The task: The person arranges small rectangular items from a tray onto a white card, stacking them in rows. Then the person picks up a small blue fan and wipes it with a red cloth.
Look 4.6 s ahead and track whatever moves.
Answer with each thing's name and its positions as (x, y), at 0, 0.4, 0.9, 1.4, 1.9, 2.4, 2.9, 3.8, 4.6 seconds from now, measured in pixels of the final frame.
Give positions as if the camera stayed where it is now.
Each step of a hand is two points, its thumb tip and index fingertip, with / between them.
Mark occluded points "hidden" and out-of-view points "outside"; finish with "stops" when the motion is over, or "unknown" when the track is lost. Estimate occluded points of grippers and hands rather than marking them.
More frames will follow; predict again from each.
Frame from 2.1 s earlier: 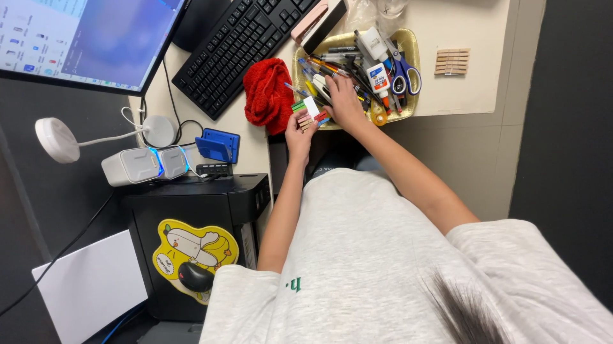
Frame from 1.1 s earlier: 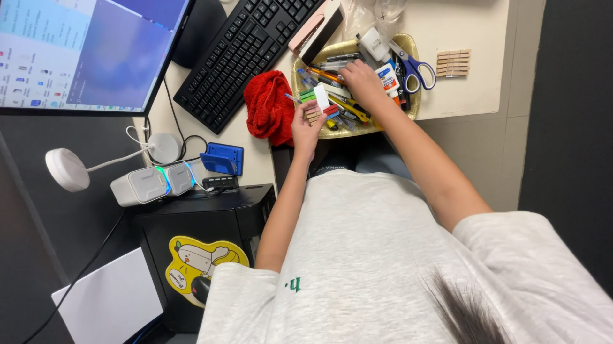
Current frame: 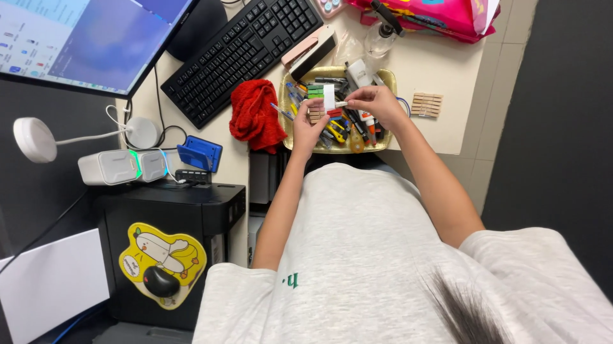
white card with colored clothespins: (326, 100) (348, 101) (362, 102) (371, 106) (376, 107) (377, 109) (379, 114) (321, 127) (291, 116)
small wooden clothespin: (341, 104) (354, 109) (367, 110) (376, 114) (387, 114) (392, 113) (387, 121) hidden hidden
left hand: (330, 116)/(322, 100) (351, 112)/(350, 106) (364, 112)/(361, 109) (375, 118)/(371, 112) (379, 121)/(377, 112) (377, 123)/(378, 111) (379, 127)/(382, 114) (326, 135)/(319, 125) (293, 123)/(288, 113)
right hand: (349, 104)/(347, 100) (365, 106)/(362, 105) (379, 107)/(375, 106) (387, 113)/(383, 111) (396, 115)/(406, 112) (401, 112)/(414, 110) (395, 120)/(410, 115) (365, 123)/(364, 120) (330, 102)/(340, 90)

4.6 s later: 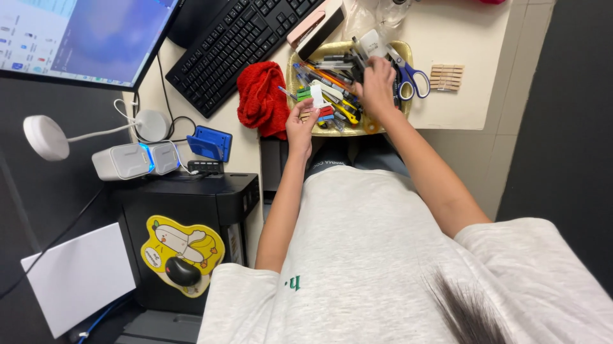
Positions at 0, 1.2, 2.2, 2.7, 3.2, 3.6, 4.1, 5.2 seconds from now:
white card with colored clothespins: (315, 103) (330, 91) (334, 90) (335, 91) (333, 89) (335, 87) (343, 88) (351, 84)
small wooden clothespin: hidden hidden hidden hidden hidden hidden (363, 75) (361, 89)
left hand: (318, 110)/(313, 99) (331, 101)/(329, 88) (335, 99)/(334, 87) (335, 99)/(334, 87) (334, 97)/(332, 85) (336, 96)/(334, 85) (341, 94)/(343, 87) (351, 94)/(354, 95)
right hand: (356, 85)/(366, 72) (347, 103)/(350, 76) (374, 102)/(377, 100) (375, 74)/(383, 64) (374, 82)/(376, 78) (371, 74)/(380, 59) (361, 87)/(365, 73) (362, 94)/(363, 88)

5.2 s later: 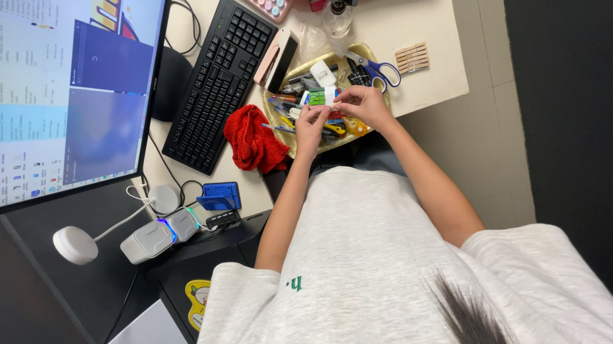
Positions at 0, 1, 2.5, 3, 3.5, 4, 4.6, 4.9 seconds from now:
white card with colored clothespins: (325, 100) (326, 99) (309, 105) (322, 102) (322, 103) (325, 103) stops
small wooden clothespin: hidden hidden hidden (345, 85) (336, 90) (337, 97) stops
left hand: (328, 110)/(331, 109) (327, 109)/(323, 97) (313, 115)/(309, 104) (324, 110)/(321, 99) (325, 112)/(321, 101) stops
right hand: (337, 106)/(337, 100) (351, 95)/(350, 95) (339, 77)/(339, 75) (345, 96)/(346, 87) (343, 90)/(344, 86) (345, 92)/(347, 93) (343, 93)/(344, 93) (343, 90)/(342, 93)

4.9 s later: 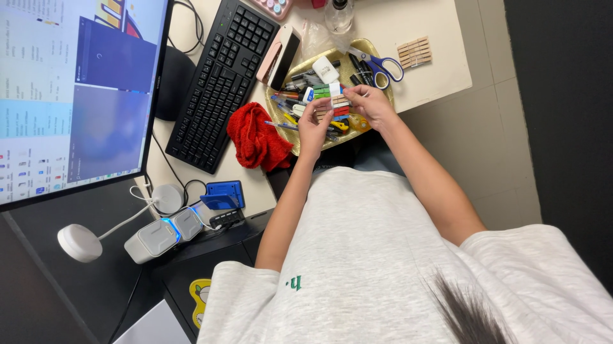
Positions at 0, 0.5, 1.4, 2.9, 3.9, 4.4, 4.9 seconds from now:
white card with colored clothespins: (331, 99) (331, 101) (353, 85) (367, 87) (367, 87) (367, 87) hidden
left hand: (334, 112)/(330, 99) (332, 109)/(327, 97) (345, 107)/(341, 93) (336, 176)/(331, 169) (365, 321)/(357, 318) (373, 322)/(365, 318) (384, 332)/(376, 329)
right hand: (347, 89)/(346, 92) (359, 96)/(353, 78) (361, 87)/(359, 75) (355, 164)/(355, 157) (381, 330)/(362, 340) (390, 343)/outside (400, 341)/outside

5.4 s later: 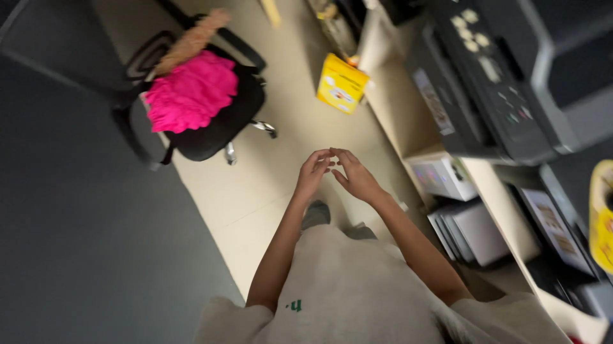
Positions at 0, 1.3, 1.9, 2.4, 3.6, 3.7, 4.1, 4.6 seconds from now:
left hand: (327, 159)/(331, 151) outside outside outside outside outside outside outside
right hand: (333, 174)/(331, 149) outside outside outside outside outside outside outside

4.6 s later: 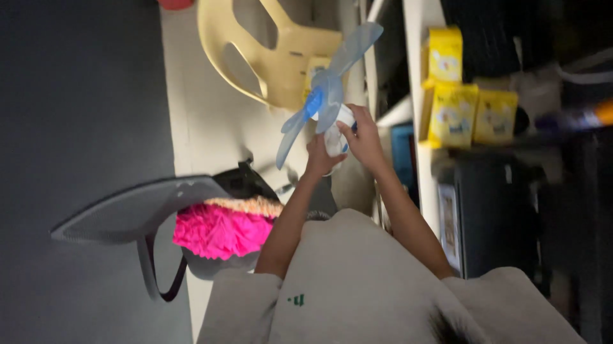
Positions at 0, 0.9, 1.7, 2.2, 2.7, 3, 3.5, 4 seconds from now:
small white fan with blue blades: (328, 112) (350, 211) outside outside outside outside outside outside
left hand: (346, 156)/(326, 129) (352, 287)/(356, 267) outside outside outside outside outside outside
right hand: (338, 123)/(346, 107) (344, 323)/(361, 309) outside outside outside outside outside outside

